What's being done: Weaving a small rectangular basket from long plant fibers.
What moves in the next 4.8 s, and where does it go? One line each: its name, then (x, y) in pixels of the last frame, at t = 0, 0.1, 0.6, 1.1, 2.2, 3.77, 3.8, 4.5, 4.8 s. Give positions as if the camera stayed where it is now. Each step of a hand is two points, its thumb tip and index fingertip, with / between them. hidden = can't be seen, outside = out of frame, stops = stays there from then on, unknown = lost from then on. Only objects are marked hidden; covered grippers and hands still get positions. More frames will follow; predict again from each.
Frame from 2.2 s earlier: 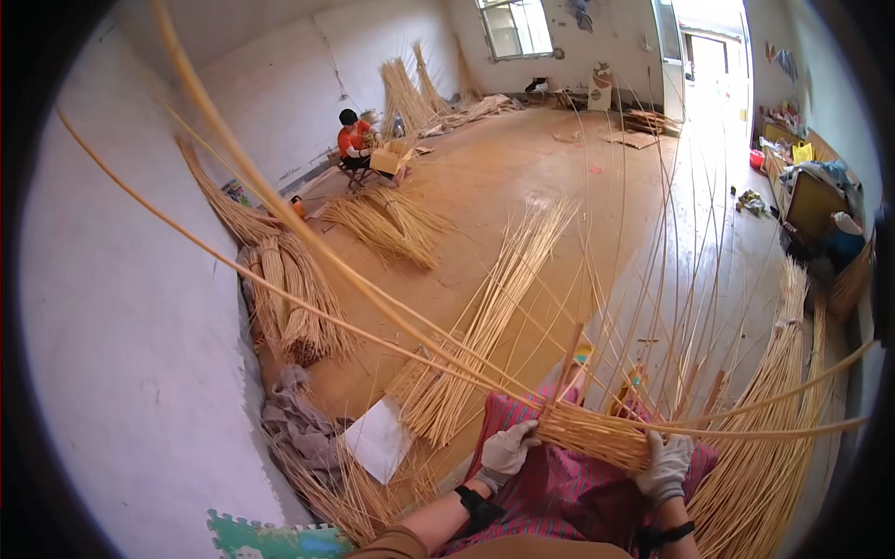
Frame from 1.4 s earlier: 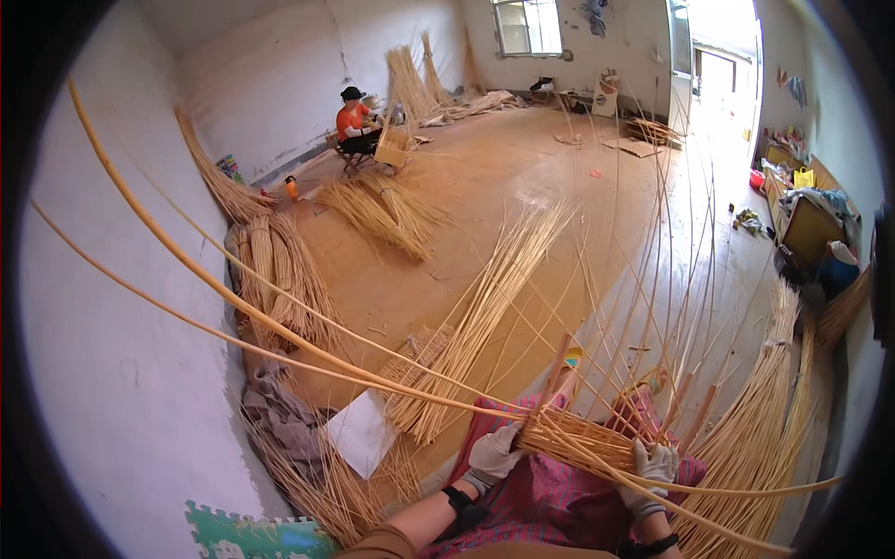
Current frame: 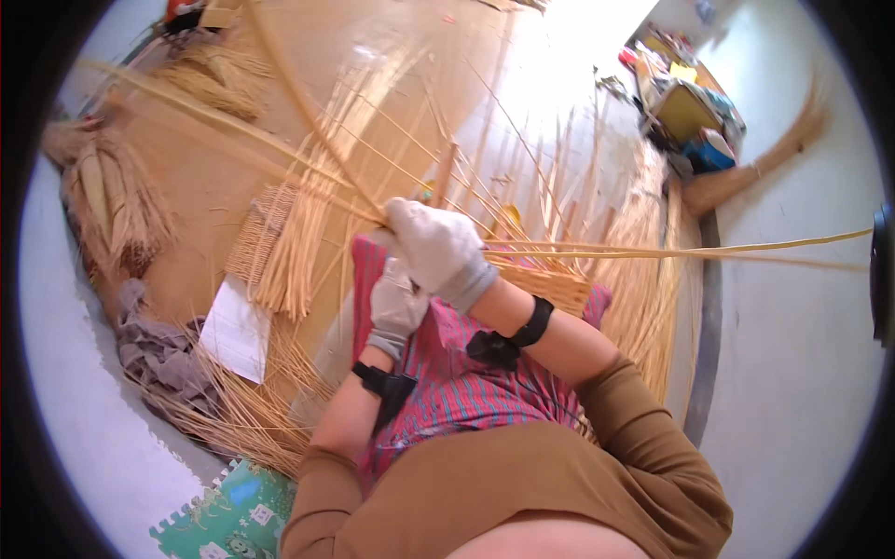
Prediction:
small rectangular wicker basket: (520, 282) (527, 273) (497, 281) (498, 277) (491, 283) (503, 276) (502, 279) (475, 269) (491, 277)
long willow weaving strand: (315, 126) (381, 104) (521, 391) (500, 313) (548, 285) (577, 271) (576, 274) (620, 237) (620, 237)
left hand: (426, 281)/(416, 257) (437, 269)/(424, 249) (414, 282)/(409, 266) (373, 205)/(427, 227) (437, 288)/(415, 261) (429, 277)/(421, 261) (430, 276)/(422, 261) (429, 267)/(420, 244) (413, 306)/(402, 284)
right hand: (382, 234)/(397, 222) (394, 222)/(410, 211) (428, 321)/(426, 308) (496, 325)/(495, 309) (520, 283)/(526, 280) (448, 264)/(460, 242) (440, 262)/(454, 238) (536, 204)/(523, 193) (311, 370)/(275, 351)

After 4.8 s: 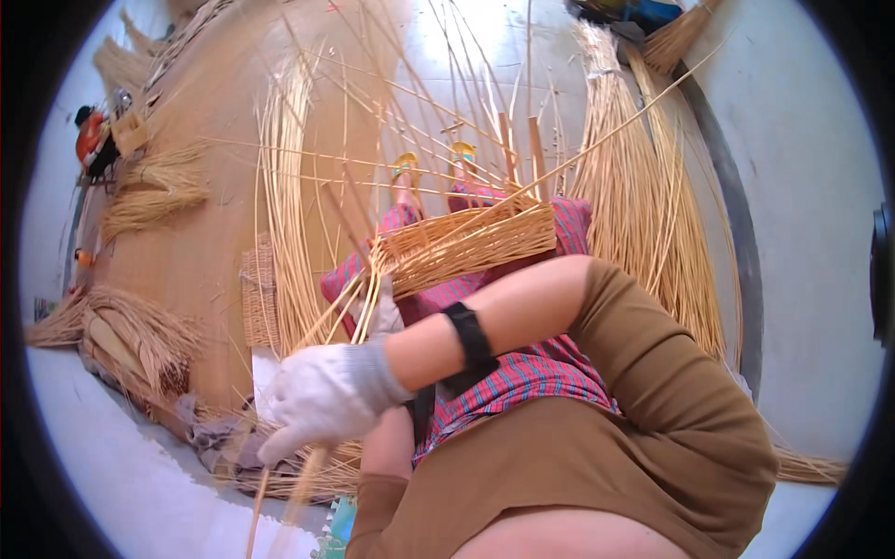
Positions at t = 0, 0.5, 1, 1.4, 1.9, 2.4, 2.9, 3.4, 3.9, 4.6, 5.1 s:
small rectangular wicker basket: (468, 246) (459, 246) (464, 244) (469, 244) (468, 243) (446, 251) (461, 245) (458, 244) (448, 252) (452, 251) (458, 242)
long willow weaving strand: (559, 169) (559, 193) (557, 186) (575, 187) (586, 197) (404, 147) (434, 95) (633, 159) (634, 177) (657, 146) (630, 153)
left hand: (406, 310)/(387, 294) (433, 288)/(412, 257) (438, 244)/(433, 249) (434, 235)/(433, 253) (429, 232)/(436, 250) (418, 238)/(424, 251) (438, 238)/(441, 251) (459, 234)/(435, 244) (493, 233)/(492, 237) (505, 207)/(486, 223) (431, 302)/(425, 273)
right hand: (315, 433)/(280, 431) (450, 192)/(456, 177) (494, 197)/(497, 188) (506, 130)/(530, 124) (532, 220)/(537, 219) (445, 189)/(430, 161) (429, 167)/(431, 116) (514, 207)/(500, 234) (564, 212)/(566, 208) (573, 210)/(561, 211) (524, 264)/(512, 218)

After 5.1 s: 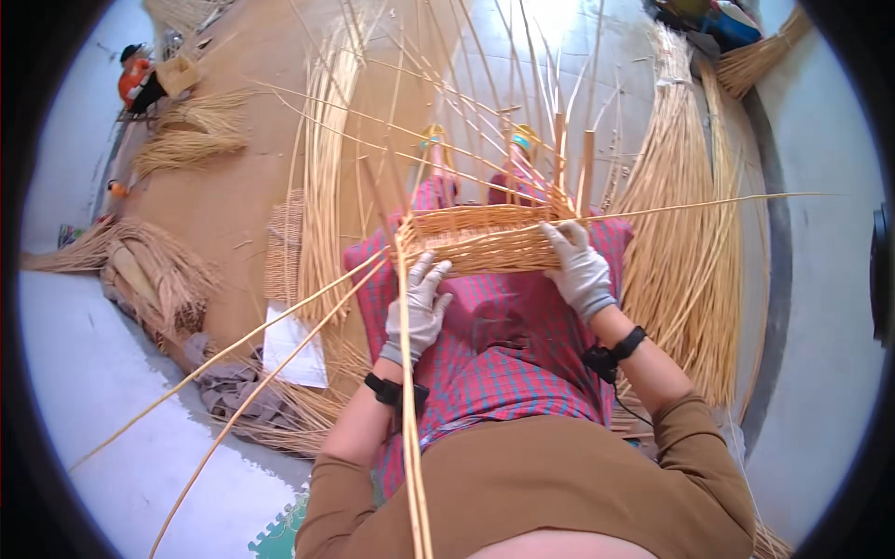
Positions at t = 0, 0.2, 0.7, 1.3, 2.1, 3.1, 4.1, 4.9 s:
long willow weaving strand: hidden (436, 425) (293, 427) (507, 162) (588, 187) (392, 107) (442, 102) (574, 145)
long willow weaving strand: (217, 358) (217, 358) (217, 358) (253, 356) (261, 361) stops
left hand: (448, 296)/(446, 267) (409, 288)/(398, 273) (390, 270)/(392, 257) (356, 304)/(378, 299) (416, 261)/(401, 254) (450, 227)/(456, 229) (494, 217)/(492, 241) (548, 211)/(542, 223)
right hand: (551, 273)/(546, 224) (550, 271)/(545, 223) (427, 350)/(400, 331) (500, 194)/(499, 185) (524, 220)/(526, 212) (437, 142)/(422, 113) (485, 148)/(472, 114) (573, 137)/(573, 99)

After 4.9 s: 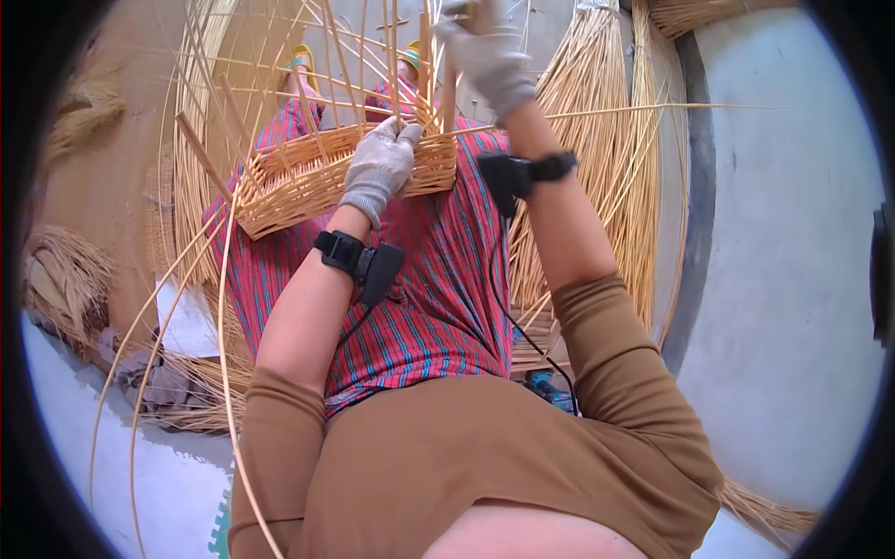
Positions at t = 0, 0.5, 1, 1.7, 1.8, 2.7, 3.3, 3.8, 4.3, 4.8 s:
long willow weaving strand: (454, 49) (564, 92) hidden hidden hidden hidden hidden hidden hidden hidden
long willow weaving strand: (147, 370) (147, 370) (248, 457) (402, 136) (514, 137) (398, 88) (405, 72) (573, 121) (581, 118) hidden
left hand: (417, 126)/(412, 141) (240, 246)/(229, 225) (259, 215)/(205, 180) (274, 207)/(256, 194) (277, 204)/(256, 194) (253, 224)/(235, 216) (312, 167)/(311, 181) (340, 132)/(340, 122) (399, 124)/(392, 122) (256, 233)/(244, 213)
right hand: (449, 37)/outside (450, 123)/(451, 111) (279, 401)/(283, 371) (359, 154)/(356, 146) (356, 155)/(355, 148) (388, 131)/(387, 118) (398, 117)/(406, 88) (457, 131)/(462, 129) (490, 129)/(494, 113) (291, 176)/(285, 164)

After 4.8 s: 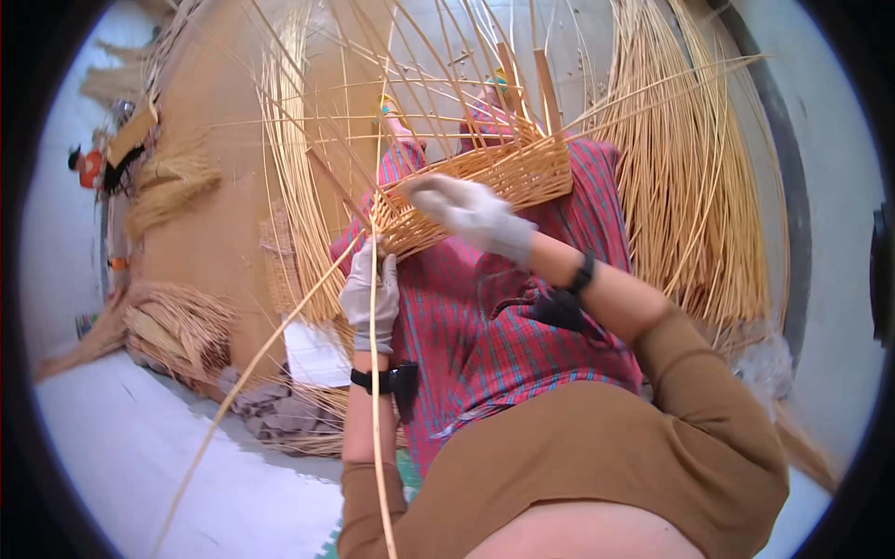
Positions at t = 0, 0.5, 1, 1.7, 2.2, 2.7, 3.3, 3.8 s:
long willow weaving strand: (383, 91) (286, 88) (292, 62) (250, 76) (586, 136) (605, 118) (616, 85) (656, 102)
left hand: (391, 257)/(378, 240) (395, 250)/(372, 224) (394, 247)/(374, 237) (385, 254)/(366, 235) (398, 249)/(380, 232) (411, 194)/(405, 198) (413, 183)/(390, 186) (465, 168)/(465, 187)
right hand: (421, 200)/(411, 192) (338, 141)/(348, 151) (351, 182)/(349, 153) (303, 163)/(310, 153) (505, 157)/(497, 159) (403, 130)/(397, 112) (513, 142)/(518, 140) (516, 98)/(514, 66)

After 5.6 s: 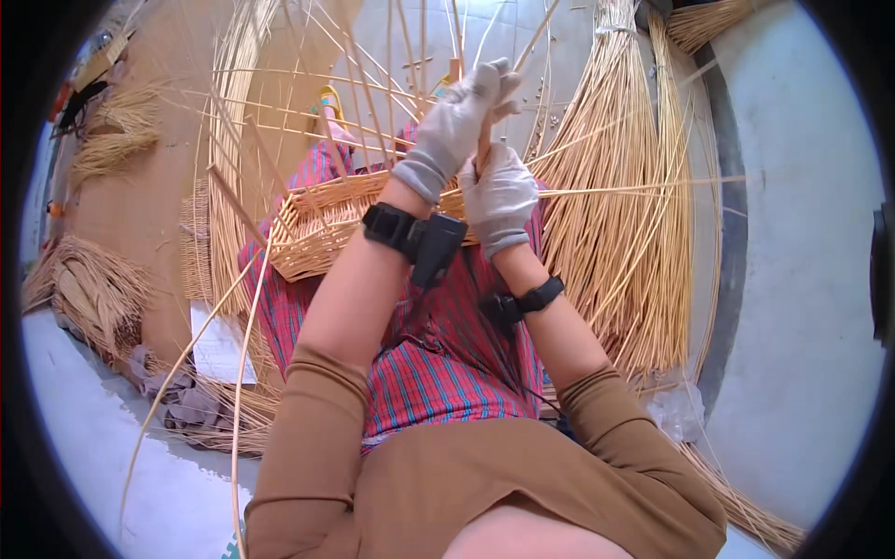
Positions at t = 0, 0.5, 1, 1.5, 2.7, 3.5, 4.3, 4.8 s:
small rectangular wicker basket: (371, 221) (392, 216) stops
long willow weaving strand: (171, 375) (171, 375) (252, 430) (365, 177) (262, 108) (333, 40) (490, 71) (624, 176)
left hand: (501, 82)/(504, 67) (264, 263)/(262, 257) (279, 291)/(280, 287) (242, 232)/(259, 209) (308, 238)/(295, 246) (354, 202)/(356, 215) (428, 183)/(419, 184) (380, 222)/(371, 201)
right hand: (462, 165)/(484, 160) (476, 163)/(496, 147) (282, 427)/(266, 402) (403, 181)/(383, 209) (301, 155)/(323, 86) (352, 102)/(353, 69) (465, 138)/(478, 104) (388, 239)/(381, 198)

